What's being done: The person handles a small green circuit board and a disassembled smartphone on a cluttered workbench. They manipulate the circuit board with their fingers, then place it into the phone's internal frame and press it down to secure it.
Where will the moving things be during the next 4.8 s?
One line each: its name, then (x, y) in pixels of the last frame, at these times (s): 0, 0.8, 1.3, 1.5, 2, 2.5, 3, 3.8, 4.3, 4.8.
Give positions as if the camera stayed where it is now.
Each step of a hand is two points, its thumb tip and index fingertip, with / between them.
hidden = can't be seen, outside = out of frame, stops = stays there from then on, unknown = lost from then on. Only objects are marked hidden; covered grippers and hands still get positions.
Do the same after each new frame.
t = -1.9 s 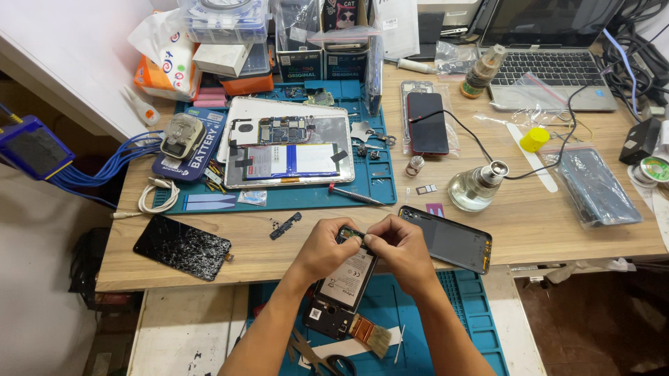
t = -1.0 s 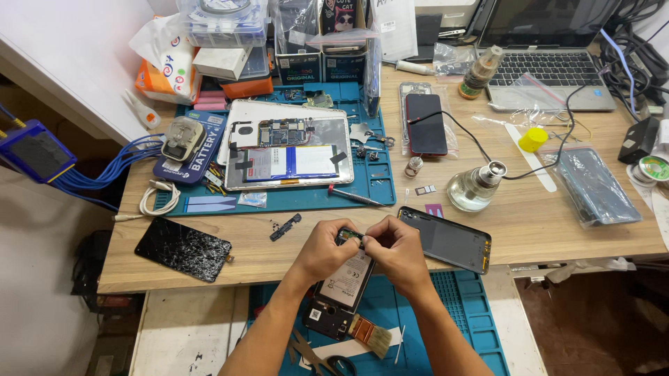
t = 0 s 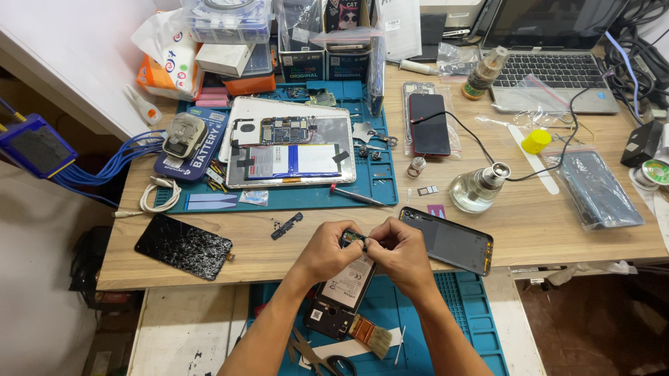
disassembled smartphone with exposed battery: (342, 285) (341, 284) (342, 284) (344, 285) (344, 285) (344, 284) (343, 285) (366, 249) (370, 253) (373, 255)
small green circuit board: (353, 239) (353, 238) (353, 238) (354, 238) (355, 239) (354, 237) (354, 237) (334, 235) (334, 254) (338, 256)
left hand: (362, 243)/(365, 246) (362, 243)/(366, 247) (365, 243)/(365, 245) (361, 241)/(365, 246) (362, 244)/(367, 248) (361, 241)/(366, 245) (361, 242)/(364, 248) (339, 241)/(342, 237) (330, 255)/(338, 235) (336, 261)/(346, 242)
right hand: (366, 243)/(369, 242) (368, 242)/(367, 242) (369, 241)/(368, 241) (370, 242)/(370, 241) (369, 242)/(372, 240) (369, 242)/(370, 238) (368, 239)/(368, 235) (362, 294)/(376, 229) (380, 280)/(373, 228) (386, 282)/(374, 231)

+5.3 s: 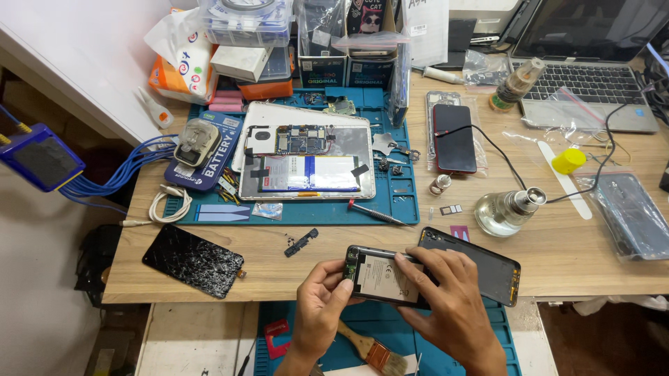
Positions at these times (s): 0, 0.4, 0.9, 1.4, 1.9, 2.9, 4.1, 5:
disassembled smartphone with exposed battery: (388, 278) (384, 281) (384, 281) (384, 280) (378, 279) (376, 280) stops
small green circuit board: (350, 270) (346, 274) (346, 273) (346, 271) (339, 271) stops
left hand: (349, 282)/(352, 264) (356, 284)/(351, 265) (357, 284)/(353, 267) (352, 282)/(342, 249) (336, 276)/(341, 260) (338, 273)/(344, 262) (336, 272)/(343, 266) (334, 273)/(342, 272)
right hand: (398, 300)/(398, 257) (388, 307)/(394, 259) (388, 309)/(394, 258) (389, 308)/(395, 258) (382, 303)/(391, 258) (378, 308)/(388, 258) (378, 315)/(387, 260) (374, 316)/(384, 262)

